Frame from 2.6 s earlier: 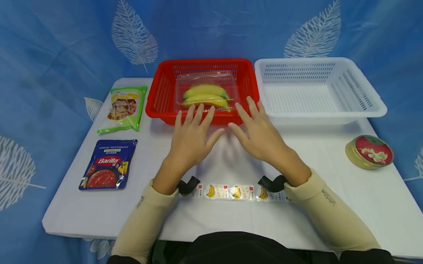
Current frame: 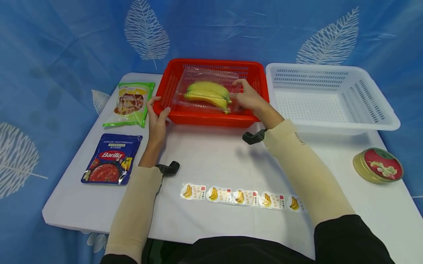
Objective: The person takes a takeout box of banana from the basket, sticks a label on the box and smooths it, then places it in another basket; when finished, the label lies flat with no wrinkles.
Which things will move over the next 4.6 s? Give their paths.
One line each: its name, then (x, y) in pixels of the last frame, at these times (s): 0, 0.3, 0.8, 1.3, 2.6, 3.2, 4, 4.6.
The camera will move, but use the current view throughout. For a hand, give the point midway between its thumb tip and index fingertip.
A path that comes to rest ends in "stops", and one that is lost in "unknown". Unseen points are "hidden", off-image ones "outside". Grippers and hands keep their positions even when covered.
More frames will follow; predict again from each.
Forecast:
clear plastic box of bananas: (208, 91) (207, 91) (208, 87) (207, 85) (213, 112) (225, 143) (235, 151) (238, 150)
right hand: (233, 88) (233, 87) (236, 82) (237, 76) (261, 107) (271, 145) (275, 153) (277, 152)

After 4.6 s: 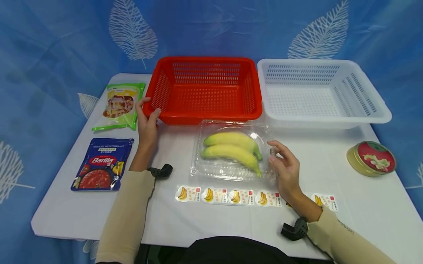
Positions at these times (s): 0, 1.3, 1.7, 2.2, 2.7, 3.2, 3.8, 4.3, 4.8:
banana label sticker: (188, 194) (188, 194) (188, 194) (188, 194) (188, 194) (190, 195) (188, 196) (179, 197) (184, 185)
left hand: (153, 102) (182, 160) (189, 188) (197, 192) (191, 194) (196, 194) (193, 192) (176, 191) (177, 180)

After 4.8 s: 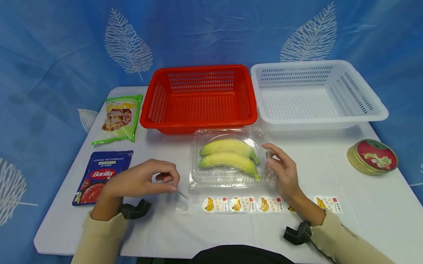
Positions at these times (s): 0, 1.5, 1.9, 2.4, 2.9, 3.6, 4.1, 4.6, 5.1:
banana label sticker: (182, 194) (228, 153) stops
left hand: (175, 191) (232, 147) (238, 148) (239, 150) (242, 151) (237, 153) (200, 146) (190, 154) (200, 156)

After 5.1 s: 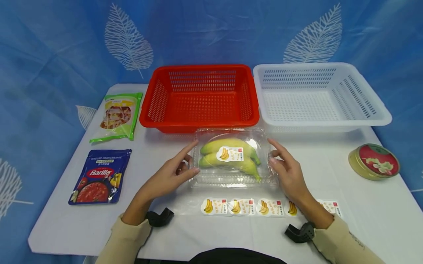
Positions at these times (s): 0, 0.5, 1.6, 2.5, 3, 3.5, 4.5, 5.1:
clear plastic box of bananas: (231, 157) (231, 157) (231, 157) (234, 158) (234, 164) (246, 169) (253, 118) (273, 95)
banana label sticker: (230, 154) (230, 154) (230, 154) (232, 154) (232, 161) (244, 165) (250, 111) (269, 86)
left hand: (199, 157) (200, 157) (201, 158) (201, 156) (201, 156) (204, 157) (212, 104) (233, 83)
right hand: (273, 150) (304, 136) (365, 114) stops

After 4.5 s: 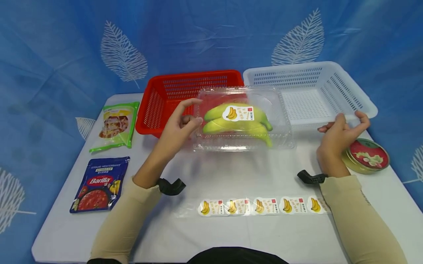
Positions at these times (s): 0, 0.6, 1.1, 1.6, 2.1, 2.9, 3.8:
clear plastic box of bananas: (241, 120) (259, 97) (278, 87) (289, 82) (297, 93) (303, 100) (303, 104)
banana label sticker: (238, 113) (255, 88) (274, 77) (288, 73) (298, 84) (305, 94) (304, 98)
left hand: (202, 109) (222, 87) (243, 73) (260, 69) (274, 78) (287, 86) (282, 97)

